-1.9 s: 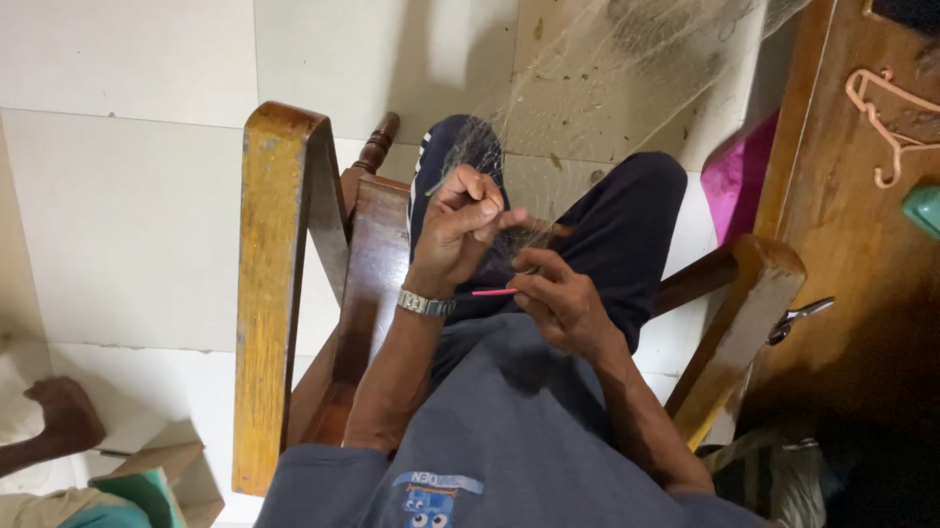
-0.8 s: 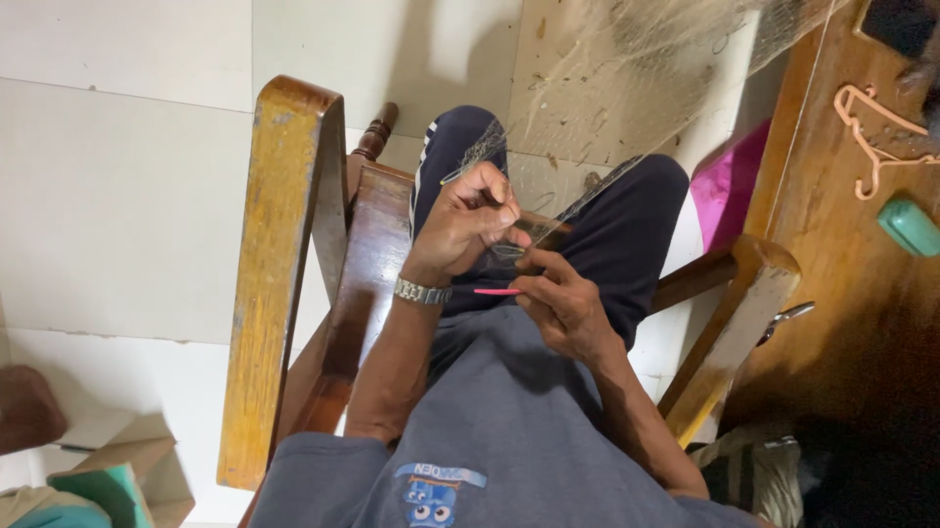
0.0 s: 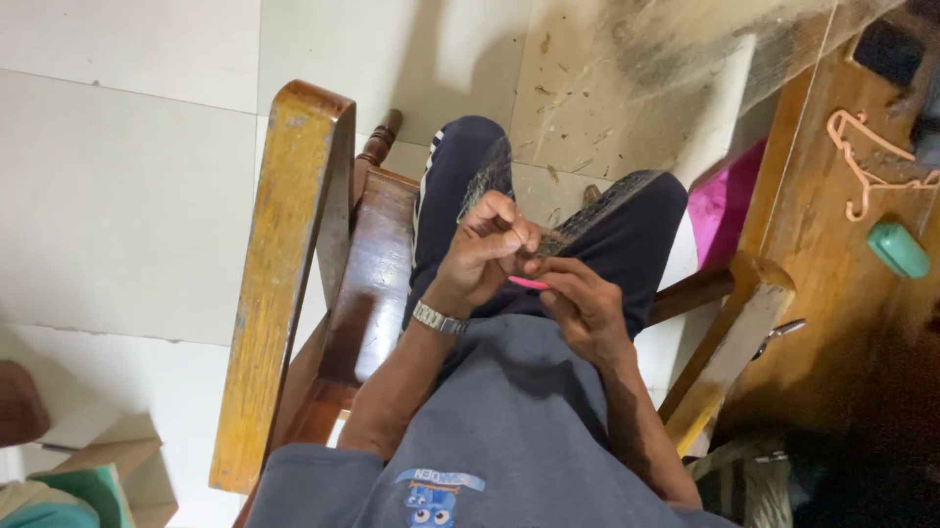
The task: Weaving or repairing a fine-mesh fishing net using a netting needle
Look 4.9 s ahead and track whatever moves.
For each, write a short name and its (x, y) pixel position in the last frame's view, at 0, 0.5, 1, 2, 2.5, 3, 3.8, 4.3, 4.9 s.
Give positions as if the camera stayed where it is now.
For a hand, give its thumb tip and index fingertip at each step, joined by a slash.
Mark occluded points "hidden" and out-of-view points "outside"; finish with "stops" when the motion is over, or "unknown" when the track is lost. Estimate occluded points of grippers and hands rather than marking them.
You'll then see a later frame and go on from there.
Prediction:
pink netting needle: (538, 286) (583, 243) (603, 214) (583, 213) (579, 219) (585, 225) (601, 315) (325, 392) (342, 434)
fine-mesh fishing net: (646, 103) (651, 90) (647, 85) (646, 86) (648, 89) (649, 93) (657, 94) (672, 114) (660, 125)
left hand: (518, 239)/(508, 219) (518, 239)/(511, 199) (512, 224)/(507, 180) (515, 222)/(507, 177) (528, 221)/(512, 170) (538, 229)/(521, 183) (514, 234)/(507, 222) (541, 234)/(555, 234) (549, 214)/(549, 225)
right hand: (535, 289)/(528, 285) (600, 248)/(592, 235) (604, 219)/(598, 216) (550, 219)/(553, 242) (545, 226)/(549, 249) (550, 232)/(552, 253) (575, 318)/(574, 341) (363, 368)/(328, 362) (376, 413)/(352, 408)

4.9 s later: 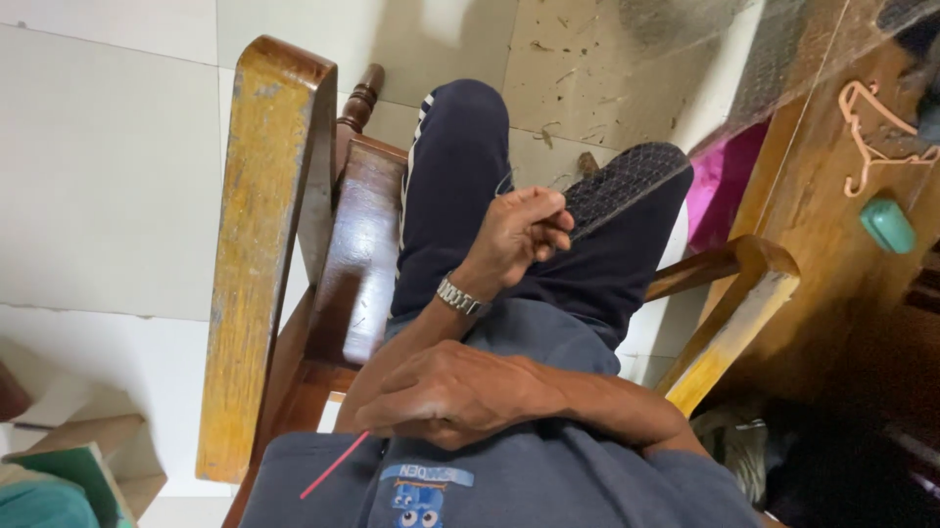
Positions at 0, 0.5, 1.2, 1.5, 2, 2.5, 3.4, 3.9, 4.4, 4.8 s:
pink netting needle: (347, 453) (342, 458) (348, 418) (355, 469) (609, 193) (582, 203) (521, 256) (451, 444) (484, 440) (506, 443)
fine-mesh fishing net: (690, 103) (671, 93) (659, 85) (668, 84) (667, 80) (663, 80) (671, 70) (663, 78) (702, 109) (726, 125)
left hand: (560, 198)/(560, 209) (516, 199)/(524, 201) (504, 207)/(509, 205) (520, 206)/(507, 203) (529, 217)/(517, 215) (528, 219)/(521, 214) (540, 234)/(527, 226) (526, 227)/(505, 220) (563, 230)/(569, 222) (594, 216)/(613, 247)
right hand: (382, 430)/(355, 423) (382, 444)/(342, 440) (372, 420)/(345, 413) (393, 455)/(358, 446) (684, 184)/(628, 183) (623, 188)/(628, 192) (540, 235)/(519, 235) (473, 409)/(464, 417) (504, 411)/(504, 411) (527, 415)/(522, 416)

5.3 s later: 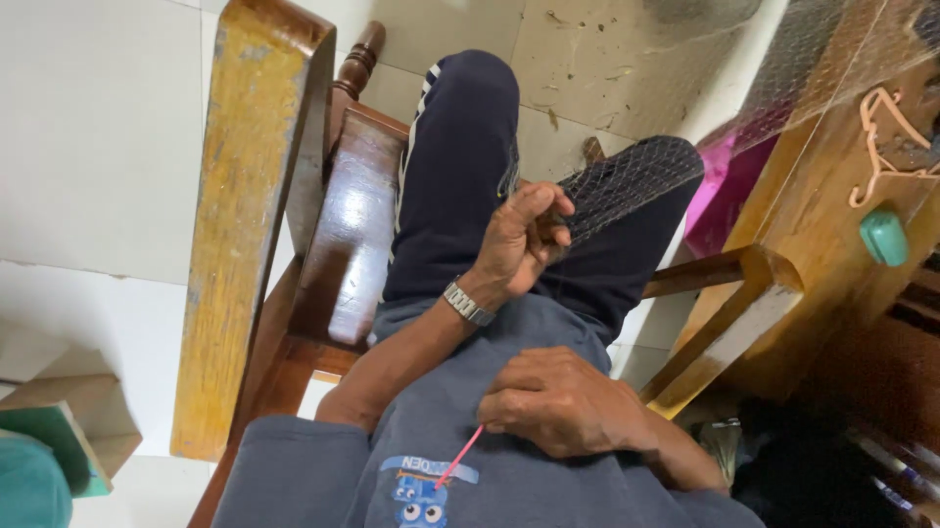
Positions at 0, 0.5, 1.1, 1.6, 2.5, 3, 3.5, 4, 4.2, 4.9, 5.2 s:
pink netting needle: (467, 446) (455, 443) (457, 419) (463, 420) (446, 416) (425, 460) (354, 495) (308, 482) (330, 496) (580, 370) (548, 353)
fine-mesh fishing net: (705, 106) (699, 111) (708, 109) (723, 123) (686, 120) (668, 110) (646, 88) (626, 79) (635, 69) (677, 107) (664, 91)
left hand: (548, 190)/(556, 198) (540, 216)/(547, 224) (555, 229)/(553, 235) (588, 229)/(592, 245) (524, 224)/(531, 222) (526, 215)/(518, 207) (509, 225)/(504, 219) (489, 213)/(478, 200) (503, 211)/(490, 197) (531, 220)/(521, 199) (534, 215)/(515, 194)
right hand: (489, 418)/(483, 417) (476, 420)/(467, 417) (475, 402)/(468, 398) (481, 406)/(473, 400) (461, 405)/(456, 398) (443, 442)/(440, 435) (378, 472)/(372, 460) (333, 461)/(328, 449) (356, 478)/(348, 464) (593, 365)/(598, 338) (560, 351)/(560, 323)

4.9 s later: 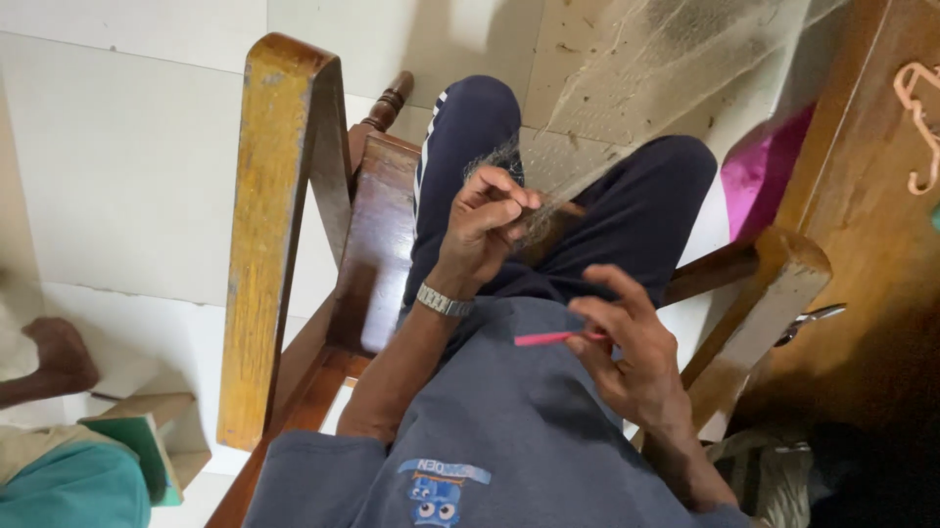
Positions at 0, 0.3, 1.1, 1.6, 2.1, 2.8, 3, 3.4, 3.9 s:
pink netting needle: (558, 337) (532, 326) (525, 336) (794, 343) (617, 119) (821, 335) (592, 150) (585, 102) (599, 42)
fine-mesh fishing net: (639, 88) (626, 75) (629, 73) (636, 63) (615, 29) (650, 4) outside outside outside
left hand: (517, 208)/(506, 189) (521, 203)/(502, 185) (532, 195)/(505, 177) (531, 195)/(506, 173) (516, 168)/(491, 166) (511, 161)/(485, 152) (508, 150)/(479, 147) (500, 141)/(471, 139) (500, 147)/(476, 139)
right hand: (573, 333)/(574, 305) (544, 325)/(543, 298) (530, 336)/(523, 323) (762, 338)/(765, 335) (645, 104)/(605, 129) (748, 326)/(731, 324) (633, 154)/(605, 143) (637, 75)/(599, 95) (635, 63)/(583, 60)

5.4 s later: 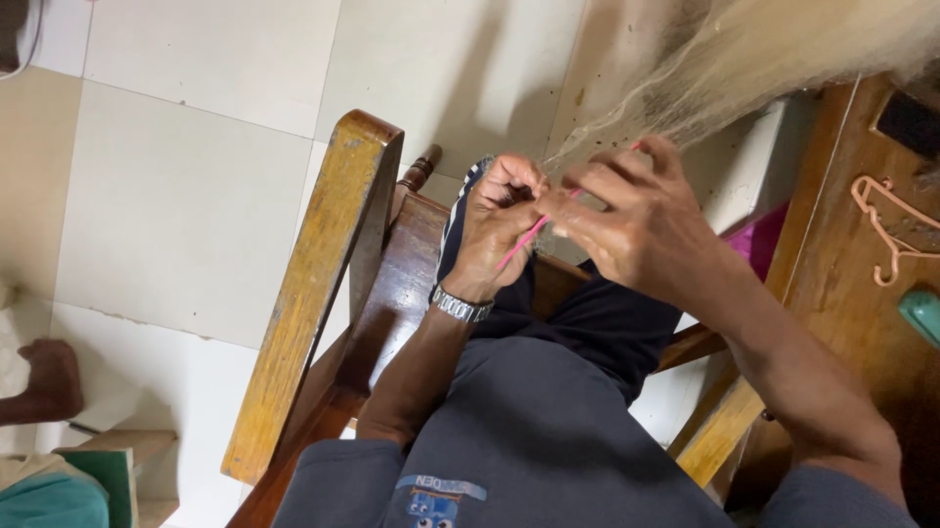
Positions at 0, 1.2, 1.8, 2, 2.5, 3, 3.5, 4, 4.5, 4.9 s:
pink netting needle: (555, 210) (419, 473) (339, 478) (308, 469) (307, 414) (613, 232) (621, 227) (572, 230) (517, 250) (505, 215)
fine-mesh fishing net: (690, 81) (653, 122) (657, 117) (656, 115) (663, 129) (656, 116) (663, 117) (684, 109) (681, 113) (695, 98)
left hand: (550, 204)/(535, 191) (546, 242)/(525, 230) (553, 247)/(531, 235) (549, 249)/(528, 235) (559, 256)/(543, 239) (561, 250)/(542, 228) (564, 246)/(544, 225) (569, 240)/(553, 216) (550, 246)/(556, 201) (569, 244)/(552, 237)
right hand: (563, 232)/(544, 202) (432, 457)/(429, 452) (383, 446)/(364, 453) (355, 439)/(330, 439) (312, 376)/(324, 363) (659, 219)/(622, 228) (660, 214)/(628, 222) (595, 226)/(594, 224) (533, 245)/(541, 246) (521, 203)/(509, 206)

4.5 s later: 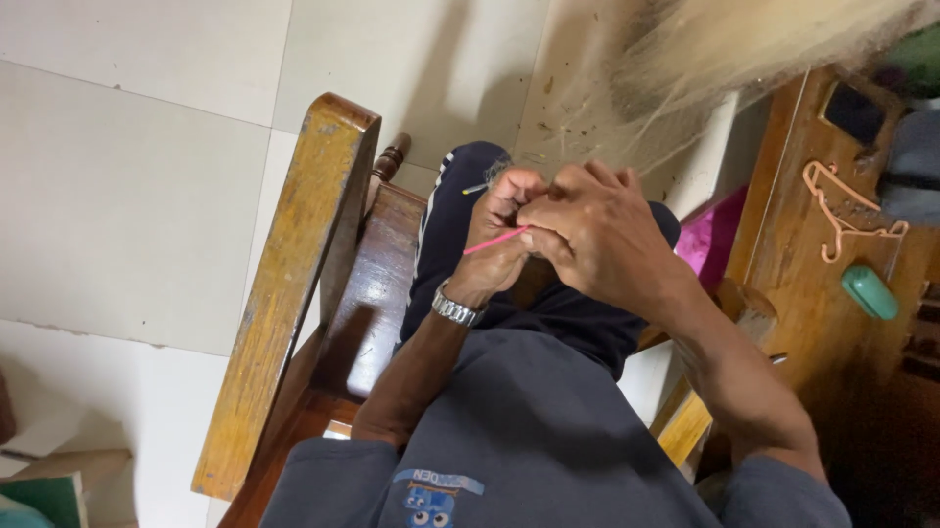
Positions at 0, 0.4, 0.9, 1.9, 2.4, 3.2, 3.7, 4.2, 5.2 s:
pink netting needle: (508, 236) (504, 198) (638, 142) (633, 148) (562, 259) (408, 497) (405, 477) (428, 452) (421, 415)
fine-mesh fishing net: (668, 95) (682, 81) (673, 90) (662, 92) (662, 102) (655, 117) (647, 122) (700, 168) (626, 129)
left hand: (541, 231)/(543, 186) (558, 229)/(542, 222) (558, 228)/(541, 193) (553, 222)/(536, 195) (549, 224)/(536, 194) (547, 244)/(529, 217) (530, 235)/(522, 230) (576, 249)/(606, 288) (522, 209)/(531, 221)
right hand: (525, 231)/(532, 232) (522, 186)/(508, 189) (646, 161)/(606, 172) (602, 188)/(600, 189) (550, 278)/(551, 250) (422, 488)/(390, 477) (417, 472)/(385, 459) (449, 440)/(423, 432) (432, 408)/(416, 404)

